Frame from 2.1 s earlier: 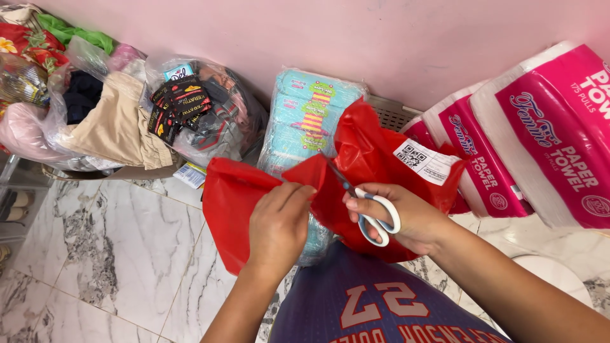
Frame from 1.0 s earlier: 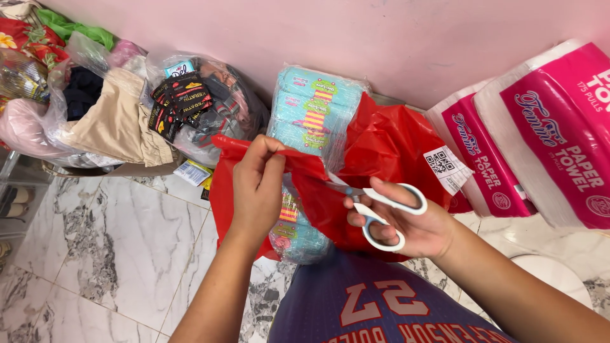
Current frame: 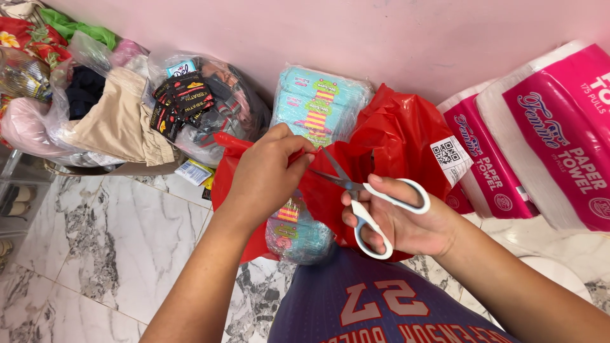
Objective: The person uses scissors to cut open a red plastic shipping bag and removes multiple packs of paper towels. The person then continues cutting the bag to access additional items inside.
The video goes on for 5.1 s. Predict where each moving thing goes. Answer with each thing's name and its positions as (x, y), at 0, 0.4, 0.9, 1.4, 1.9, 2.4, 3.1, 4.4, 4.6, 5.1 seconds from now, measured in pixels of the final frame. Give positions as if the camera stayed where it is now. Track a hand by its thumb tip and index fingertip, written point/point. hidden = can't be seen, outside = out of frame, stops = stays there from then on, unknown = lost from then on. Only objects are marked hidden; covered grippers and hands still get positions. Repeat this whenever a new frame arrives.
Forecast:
white and blue scissors: (367, 198) (365, 195) (361, 200) (354, 204) (342, 198) (377, 179) (370, 147) (381, 223) (377, 213) (373, 211)
red plastic bag piece: (259, 189) (259, 188) (257, 187) (257, 186) (254, 186) (275, 147) (298, 175) (277, 180) stops
left hand: (310, 157)/(311, 152) (319, 166)/(322, 163) (313, 144)/(315, 142) (315, 138)/(315, 136) (308, 137)/(311, 134) (268, 100)/(275, 94) (275, 138)/(283, 137) (335, 163)/(330, 160) (340, 181)/(340, 175) (337, 190)/(337, 182)
right hand: (374, 176)/(349, 203) (368, 171)/(347, 199) (359, 188)/(347, 205) (353, 184)/(335, 209) (340, 177)/(326, 198) (371, 157)/(362, 172) (352, 164)/(357, 146) (370, 245)/(362, 229) (362, 230)/(357, 221) (358, 229)/(358, 222)

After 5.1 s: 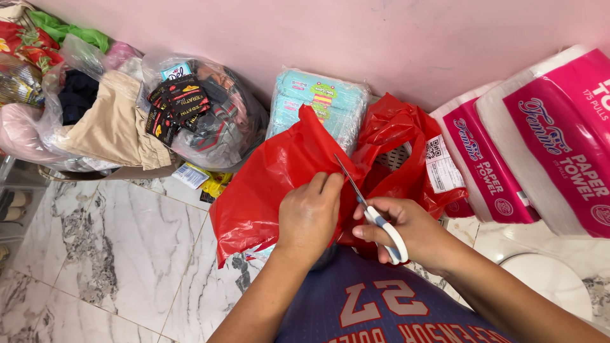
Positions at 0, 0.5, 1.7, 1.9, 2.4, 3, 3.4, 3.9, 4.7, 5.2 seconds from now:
white and blue scissors: (371, 212) (368, 201) (368, 178) (369, 176) (375, 175) (357, 206) (358, 207) (366, 204) (369, 192) (365, 148)
red plastic bag piece: (276, 179) (284, 181) (290, 193) (289, 193) (277, 160) (272, 162) (270, 160) (299, 169) (302, 169) (286, 205)
left hand: (334, 191)/(334, 184) (338, 205)/(341, 194) (357, 233)/(359, 225) (356, 238)/(358, 228) (316, 213)/(300, 191) (325, 166)/(319, 155) (323, 169)/(319, 159) (309, 153)/(303, 155) (288, 141)/(288, 156) (259, 138)/(281, 133)
right hand: (357, 230)/(356, 223) (355, 213)/(351, 212) (358, 186)/(362, 189) (359, 186)/(362, 189) (361, 192)/(357, 183) (341, 235)/(338, 210) (345, 234)/(342, 213) (356, 227)/(346, 211) (354, 219)/(349, 175) (353, 173)/(347, 140)

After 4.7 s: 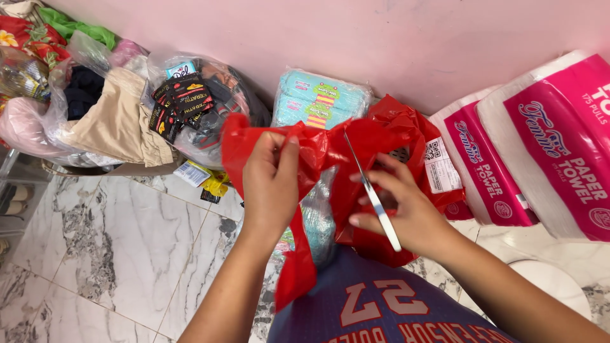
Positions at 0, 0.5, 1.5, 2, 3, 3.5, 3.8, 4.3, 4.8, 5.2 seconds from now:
white and blue scissors: (373, 195) (370, 152) (407, 140) (411, 153) (427, 158) (426, 144) (412, 191) (391, 188) (379, 196) (376, 204)
red plastic bag piece: (307, 170) (289, 205) (287, 157) (318, 171) (326, 221) (330, 184) (322, 186) (326, 190) (333, 181) (332, 186)
left hand: (294, 140)/(294, 156) (266, 137)/(287, 133) (236, 173)/(246, 165) (241, 171)/(225, 160) (342, 185)/(335, 176) (308, 126)/(307, 120) (318, 123)/(316, 121) (340, 178)/(342, 162) (330, 183)/(329, 170) (327, 176)/(324, 164)
right hand: (356, 221)/(353, 178) (357, 176)/(352, 143) (385, 160)/(395, 138) (393, 176)/(400, 151) (410, 193)/(412, 164) (407, 167)/(418, 143) (392, 208)/(387, 180) (382, 190)/(363, 192) (366, 217)/(367, 211) (367, 213)/(359, 211)

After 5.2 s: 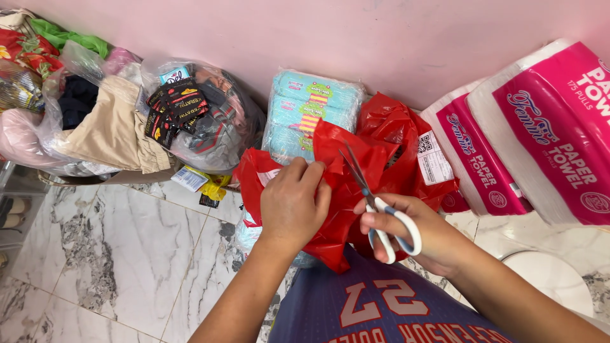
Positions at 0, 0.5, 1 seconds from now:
red plastic bag piece: (329, 191) (324, 204) (326, 203)

